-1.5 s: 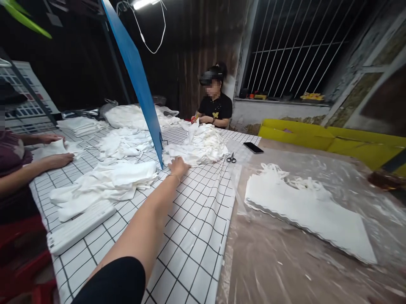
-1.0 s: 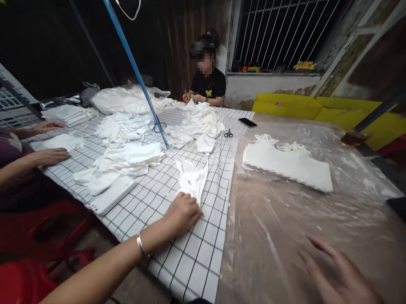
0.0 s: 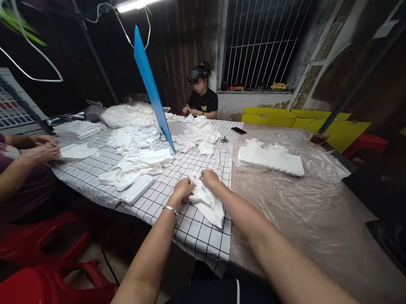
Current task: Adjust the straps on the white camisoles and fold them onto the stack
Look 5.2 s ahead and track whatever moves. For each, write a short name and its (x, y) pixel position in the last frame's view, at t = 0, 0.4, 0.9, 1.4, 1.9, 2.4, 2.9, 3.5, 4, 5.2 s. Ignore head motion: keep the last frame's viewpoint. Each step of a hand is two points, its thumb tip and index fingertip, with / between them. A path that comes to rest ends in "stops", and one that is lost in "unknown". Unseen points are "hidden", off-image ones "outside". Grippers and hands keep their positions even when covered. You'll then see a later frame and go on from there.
white camisole: (207, 199) (216, 184) (263, 182) (312, 171) (299, 168) (285, 192) (288, 202) (286, 185) (300, 149) (304, 254)
left hand: (196, 180)/(189, 182) (201, 163)/(201, 165) (260, 163)/(264, 149) (323, 151)/(328, 110) (290, 134)/(295, 115) (287, 145)/(292, 127) (296, 198)/(290, 186) (254, 138)/(258, 140) (253, 134)/(251, 140) (314, 295)/(305, 279)
right hand: (199, 175)/(200, 171) (247, 172)/(248, 173) (289, 186)/(296, 189) (259, 200)/(261, 198) (343, 185)/(329, 179) (295, 192)/(316, 164) (302, 189)/(299, 173) (322, 190)/(335, 191) (384, 177)/(397, 179) outside

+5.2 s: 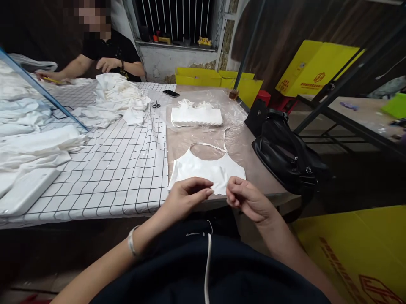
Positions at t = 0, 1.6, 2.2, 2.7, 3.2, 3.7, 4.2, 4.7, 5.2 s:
white camisole: (207, 171) (202, 173) (202, 176) (200, 171) (194, 164) (209, 176) (205, 172) (206, 174) (206, 176)
left hand: (209, 191)/(209, 186) (194, 198)/(195, 186) (179, 155)/(179, 158) (190, 148)/(192, 150) (181, 125)/(196, 137) (177, 129)/(189, 129) (195, 128)/(207, 132) (194, 132)/(204, 138) (193, 141)/(189, 156)
right hand: (230, 183)/(236, 190) (185, 129)/(189, 128) (205, 146)/(208, 144) (204, 127)/(208, 126) (191, 111)/(191, 108) (243, 170)/(245, 164) (187, 139)/(190, 138) (185, 147)/(191, 149) (195, 149)/(198, 150)

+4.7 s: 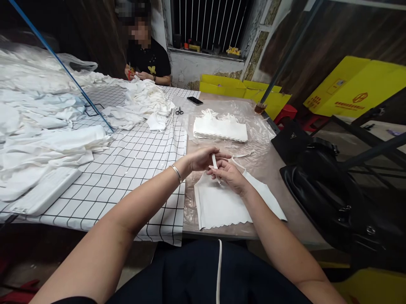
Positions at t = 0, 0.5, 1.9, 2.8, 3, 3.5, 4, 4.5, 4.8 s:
white camisole: (230, 203) (228, 205) (234, 206) (223, 204) (229, 202) (233, 209) (222, 204) (226, 210) (235, 218)
left hand: (220, 151)/(230, 159) (217, 160)/(210, 176) (223, 191)/(220, 195) (208, 241)/(216, 217) (198, 233)/(201, 213) (230, 227)/(237, 213) (271, 228)/(264, 225) (269, 193)/(278, 198) (270, 184)/(278, 191)
right hand: (210, 170)/(214, 170) (219, 171)/(222, 171) (225, 187)/(225, 188) (202, 158)/(206, 152) (239, 166)/(247, 166) (258, 176)/(255, 175) (255, 165)/(250, 161) (299, 208)/(295, 206) (273, 207)/(260, 205)

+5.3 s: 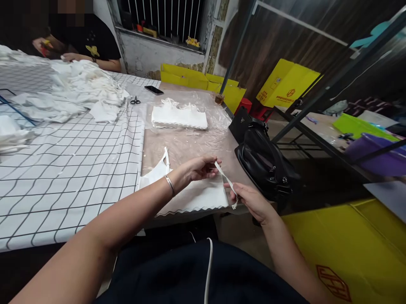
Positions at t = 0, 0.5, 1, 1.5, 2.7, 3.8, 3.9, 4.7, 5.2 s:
left hand: (216, 160)/(220, 163) (217, 160)/(221, 162) (213, 165)/(208, 169) (203, 186)/(200, 181) stops
right hand: (233, 184)/(226, 189) (225, 187)/(222, 194) (238, 168)/(231, 168) (217, 163)/(217, 162) (203, 170)/(208, 169) (204, 175)/(212, 176) (203, 176)/(211, 177) (202, 179)/(203, 173) (206, 146)/(213, 141)

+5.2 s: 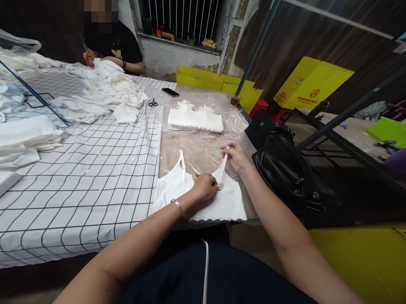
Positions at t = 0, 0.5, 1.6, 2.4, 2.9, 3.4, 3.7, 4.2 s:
white camisole: (202, 198) (206, 195) (212, 117) (198, 119) stops
left hand: (219, 189)/(216, 189) (191, 192)/(189, 179) (166, 100)/(164, 92) (179, 116)/(178, 112) (183, 115)/(181, 109) (193, 141)/(190, 142) (186, 139)/(185, 141) (150, 143)/(144, 144)
right hand: (223, 150)/(229, 145) (224, 153)/(231, 153) (251, 90)/(257, 90) (215, 124)/(216, 119) (210, 120)/(212, 115) (210, 147)/(211, 147) (208, 144)/(208, 146) (192, 141)/(192, 144)

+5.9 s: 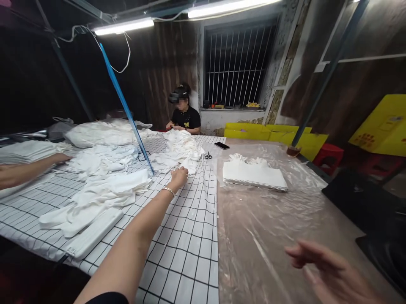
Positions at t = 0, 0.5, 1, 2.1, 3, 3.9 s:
white camisole: (188, 167) (191, 166) (204, 189) (217, 204) (269, 144) (261, 240)
left hand: (189, 177)/(190, 176) (187, 172)/(188, 169) (207, 210)/(209, 213) (217, 179)/(213, 174) (224, 123)/(224, 121) (225, 276)/(226, 267)

